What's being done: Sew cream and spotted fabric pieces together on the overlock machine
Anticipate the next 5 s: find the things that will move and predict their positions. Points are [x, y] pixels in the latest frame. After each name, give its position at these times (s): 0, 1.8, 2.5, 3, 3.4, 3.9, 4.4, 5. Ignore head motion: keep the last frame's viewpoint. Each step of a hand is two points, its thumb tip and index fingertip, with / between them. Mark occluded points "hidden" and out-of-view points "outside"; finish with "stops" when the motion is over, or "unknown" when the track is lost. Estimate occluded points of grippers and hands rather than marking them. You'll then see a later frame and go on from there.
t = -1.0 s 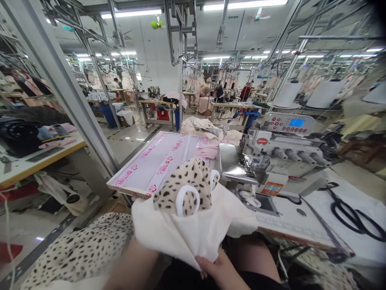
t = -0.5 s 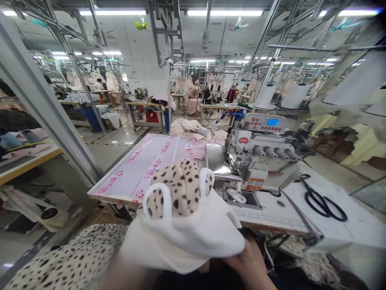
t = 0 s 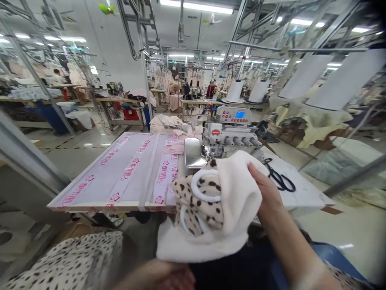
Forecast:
spotted and cream hood piece with ears: [211, 208] [209, 222] [188, 208] [189, 210] [190, 215] [188, 213] [192, 217] [194, 221]
right hand: [243, 165]/[236, 163] [222, 188]/[204, 194] [217, 185]/[216, 184] [214, 207]/[204, 206] [197, 210]/[196, 196] [186, 211]/[187, 198] [198, 208]/[197, 198] [221, 218]/[219, 207]

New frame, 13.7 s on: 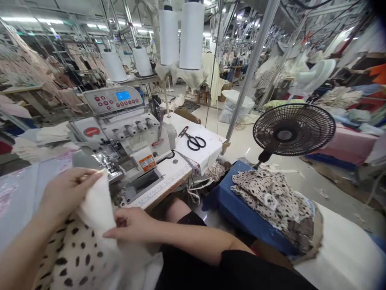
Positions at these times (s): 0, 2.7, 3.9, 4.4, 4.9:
plain cream fabric piece: hidden [231, 230] [193, 227] [166, 178] [115, 259]
left hand: [96, 176]/[92, 175] [195, 231]/[189, 221] [187, 206]/[186, 207] unknown
right hand: [97, 240]/[113, 232] [221, 252]/[219, 251] [233, 221]/[231, 218] [281, 137]/[281, 137] unknown

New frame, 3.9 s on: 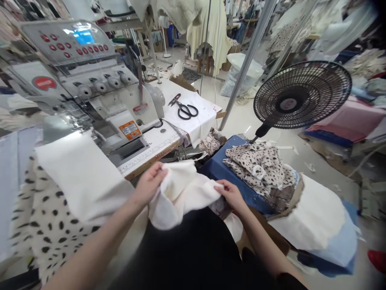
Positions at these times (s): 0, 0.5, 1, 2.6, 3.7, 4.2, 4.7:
plain cream fabric piece: [181, 192] [147, 149] hidden [48, 166] [41, 222] [41, 220] [41, 225]
right hand: [216, 186]/[215, 184] [279, 88]/[279, 91] unknown

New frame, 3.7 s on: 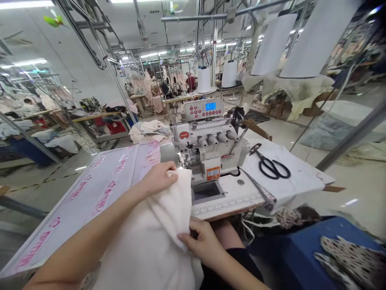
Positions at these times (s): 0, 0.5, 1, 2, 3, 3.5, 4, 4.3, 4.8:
spotted and cream hood piece with ears: hidden hidden hidden hidden hidden [113, 267] [111, 261] [105, 265] hidden
plain cream fabric piece: [154, 238] [154, 236] [154, 241] [165, 235] [169, 231] [166, 227] [164, 220] [163, 223] [159, 219]
left hand: [176, 175]/[174, 176] [179, 174]/[171, 178] [182, 181]/[187, 177] [191, 181]/[192, 168] [173, 171]/[173, 175] [171, 159]/[172, 162] unknown
right hand: [178, 235]/[184, 242] [179, 235]/[185, 242] [179, 236]/[186, 243] [193, 220]/[197, 228] [203, 229]/[221, 240] [199, 207]/[210, 217] [192, 186]/[200, 196] [192, 194]/[195, 199] [197, 218]/[207, 224]

